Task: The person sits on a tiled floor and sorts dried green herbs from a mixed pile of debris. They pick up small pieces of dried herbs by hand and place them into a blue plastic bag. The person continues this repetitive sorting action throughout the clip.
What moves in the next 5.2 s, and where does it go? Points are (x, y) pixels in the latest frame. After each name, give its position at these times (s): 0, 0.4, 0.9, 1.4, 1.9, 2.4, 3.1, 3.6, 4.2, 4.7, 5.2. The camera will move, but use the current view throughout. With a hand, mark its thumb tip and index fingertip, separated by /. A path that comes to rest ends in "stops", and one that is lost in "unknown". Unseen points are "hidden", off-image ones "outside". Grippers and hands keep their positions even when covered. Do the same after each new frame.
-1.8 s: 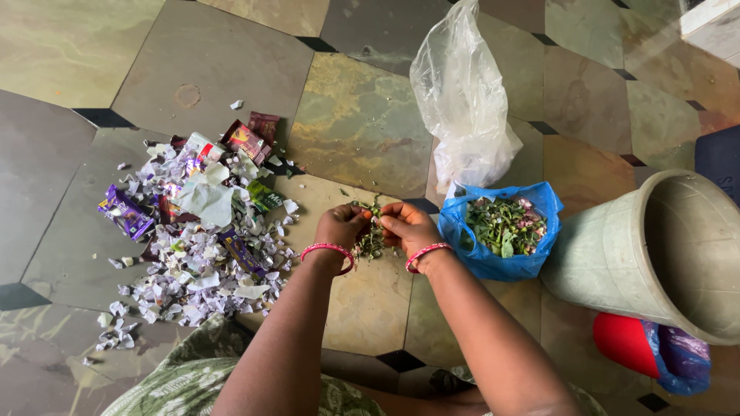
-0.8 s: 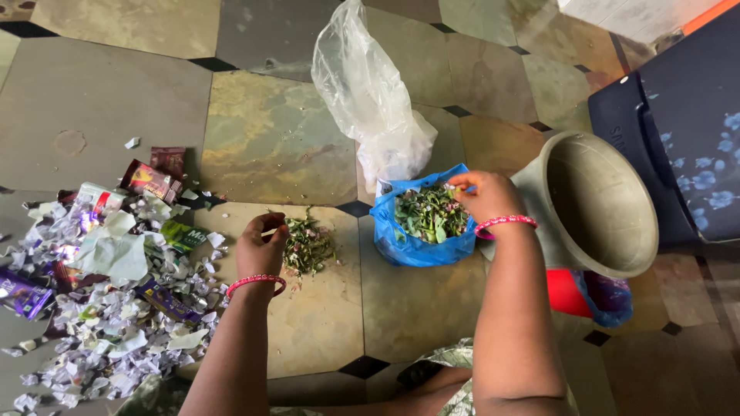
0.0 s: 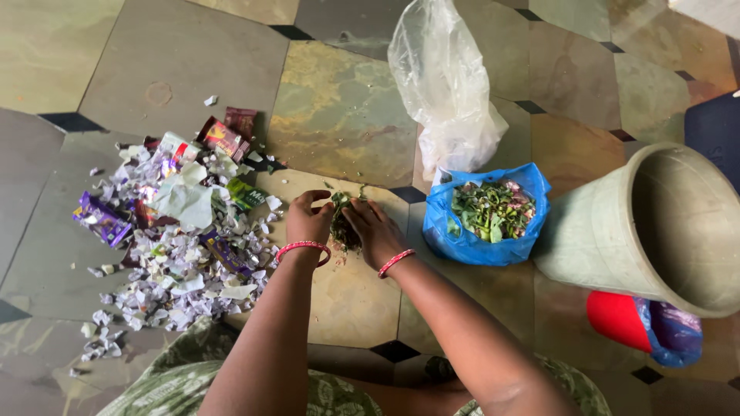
small heap of dried green herbs: (345, 224) (349, 216) (341, 226) (361, 230) (347, 222) (347, 228) (346, 232) (352, 233) stops
left hand: (331, 206)/(326, 195) (334, 218)/(332, 197) (323, 213)/(320, 189) (329, 220)/(329, 189) (311, 200)/(313, 184) (326, 187)/(324, 166) (331, 189)/(328, 170) (332, 194)/(333, 178) (333, 196)/(333, 180) (332, 195)/(332, 180) (367, 206)/(366, 193)
right hand: (369, 233)/(347, 208) (363, 200)/(364, 167) (343, 200)/(326, 177) (395, 225)/(390, 201) (390, 222)/(385, 212) (365, 208)/(353, 188) (349, 196)/(349, 190) (355, 197)/(354, 190) (346, 198)/(345, 197) (350, 198)/(352, 199) (375, 198)/(372, 198)

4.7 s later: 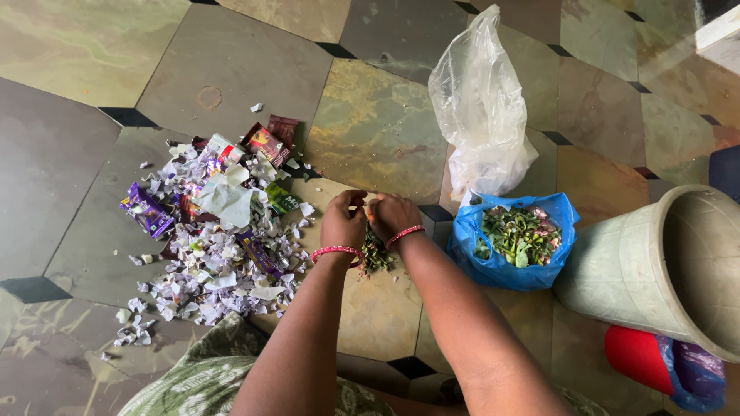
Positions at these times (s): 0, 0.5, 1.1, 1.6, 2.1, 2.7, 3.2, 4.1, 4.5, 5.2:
small heap of dried green herbs: (375, 251) (375, 251) (375, 251) (375, 251) (375, 251) (375, 235) (372, 236) (377, 245) (376, 239) (377, 239)
small green herb piece: hidden (397, 217) (408, 220) (486, 203) hidden hidden hidden hidden hidden hidden
left hand: (359, 209)/(360, 194) (393, 222)/(393, 209) (398, 222)/(398, 221) (365, 218)/(365, 209) (355, 214)/(353, 206) (362, 244)/(355, 239) (358, 217)/(354, 213) (381, 227)/(377, 219) (364, 219)/(369, 216) (364, 224)/(370, 219)
right hand: (374, 213)/(376, 214) (399, 215)/(396, 214) (411, 228)/(410, 215) (487, 211)/(487, 201) (481, 200)/(475, 193) (402, 256)/(387, 256) (381, 250)/(380, 240) (387, 227)/(385, 220) (381, 248)/(375, 241) (381, 247)/(384, 236)

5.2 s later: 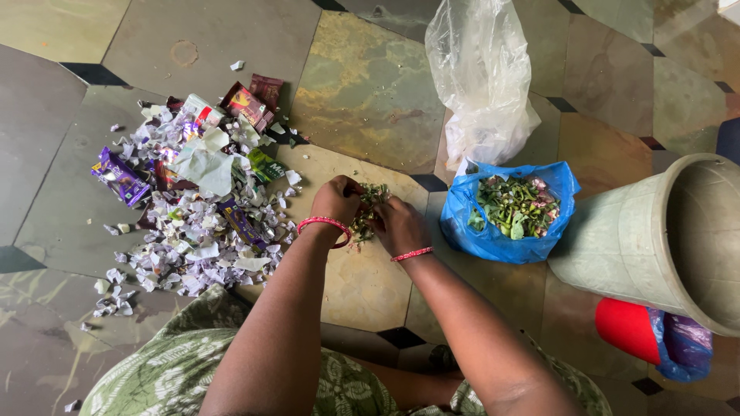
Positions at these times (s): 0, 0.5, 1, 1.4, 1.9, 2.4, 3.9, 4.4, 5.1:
small green herb piece: hidden (374, 196) (411, 177) hidden hidden hidden hidden hidden hidden
left hand: (354, 197)/(360, 192) (359, 190)/(361, 187) (353, 189)/(357, 179) (345, 186)/(347, 178) (341, 184)/(341, 172) (348, 199)/(342, 164) (353, 184)/(355, 181) (364, 193)/(364, 186) (372, 198)/(375, 194)
right hand: (371, 221)/(374, 210) (385, 198)/(381, 197) (420, 183)/(420, 177) (570, 181)/(560, 170) (380, 242)/(359, 242) (396, 211)/(383, 202) (381, 230)/(374, 225) (388, 202)/(385, 197) (385, 198)/(387, 192)

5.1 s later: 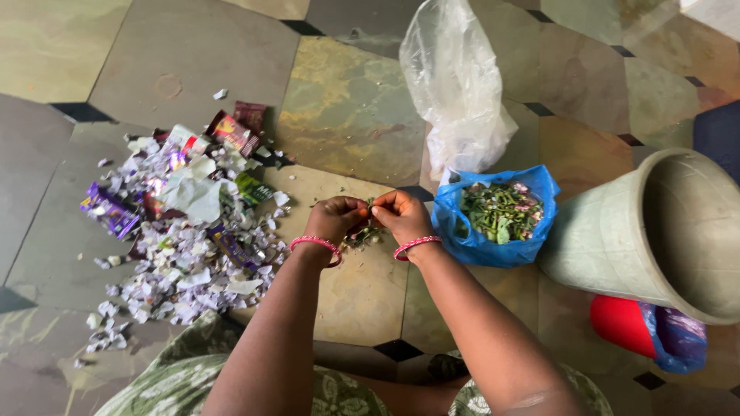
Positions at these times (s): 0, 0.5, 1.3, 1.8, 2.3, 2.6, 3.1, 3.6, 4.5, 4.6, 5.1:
small heap of dried green herbs: (363, 229) (363, 229) (355, 216) (361, 214) (357, 218) (358, 222) stops
small green herb piece: (370, 205) (515, 188) hidden hidden hidden hidden hidden hidden hidden hidden hidden
left hand: (362, 211)/(365, 206) (333, 199)/(333, 192) (346, 238)/(329, 209) (350, 240)/(350, 209) (337, 222)/(342, 209) (329, 214)/(328, 194) (335, 204)/(335, 183) (361, 209)/(366, 193) (350, 197)/(346, 190) (350, 198)/(347, 191) (359, 203)/(360, 200)
right hand: (374, 209)/(376, 204) (522, 190)/(514, 182) (388, 233)/(370, 228) (365, 244)/(350, 240) (380, 224)/(363, 217) (389, 222)/(381, 200) (370, 228)/(371, 214) (377, 209)/(376, 208) (374, 226)/(373, 220) (372, 224)/(373, 218) (376, 210)/(374, 204)

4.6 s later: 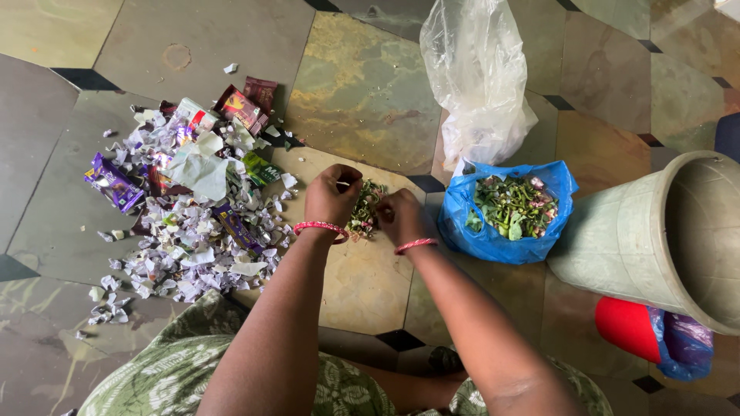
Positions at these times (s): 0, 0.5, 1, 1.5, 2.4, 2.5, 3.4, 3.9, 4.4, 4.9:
small green herb piece: hidden (375, 191) (376, 193) (394, 181) hidden hidden hidden hidden hidden hidden
left hand: (358, 185)/(356, 178) (367, 191)/(368, 188) (372, 194)/(372, 189) (370, 202)/(367, 187) (339, 178)/(338, 170) (338, 177)/(336, 168) (348, 192)/(347, 183) (369, 170)/(372, 159) (363, 173)/(364, 161) (359, 179)/(360, 167)
right hand: (379, 213)/(380, 207) (384, 199)/(383, 193) (384, 196)/(379, 187) (400, 184)/(397, 180) (422, 185)/(418, 175) (377, 218)/(362, 199) (396, 221)/(385, 219) (365, 241)/(377, 224) (385, 210)/(383, 207) (384, 219)/(390, 208)

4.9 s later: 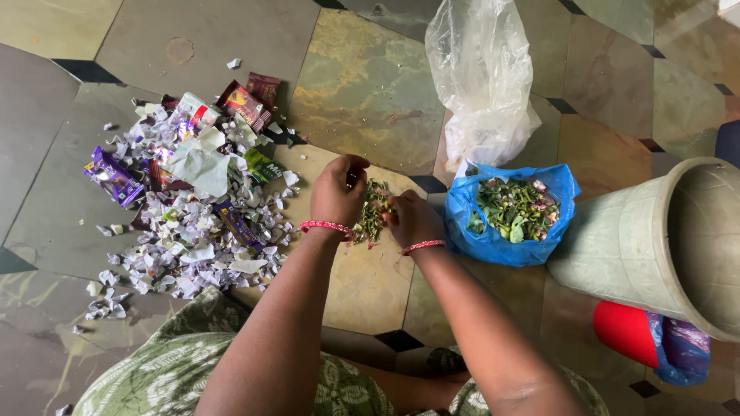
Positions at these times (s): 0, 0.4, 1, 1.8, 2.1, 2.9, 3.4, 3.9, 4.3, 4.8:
left hand: (362, 176)/(363, 164) (365, 182)/(364, 171) (385, 204)/(382, 194) (350, 167)/(343, 156) (353, 168)/(345, 155) (364, 184)/(361, 177) (373, 194)/(372, 186) (379, 195)/(377, 190) (377, 201)/(374, 186) (383, 204)/(381, 193)
right hand: (385, 217)/(392, 206) (394, 215)/(395, 204) (393, 200)/(396, 197) (384, 246)/(370, 247) (361, 227)/(357, 215) (381, 196)/(379, 194) (388, 196)/(383, 185) (390, 192)/(386, 186) (390, 190)/(387, 184) (391, 195)/(391, 188)

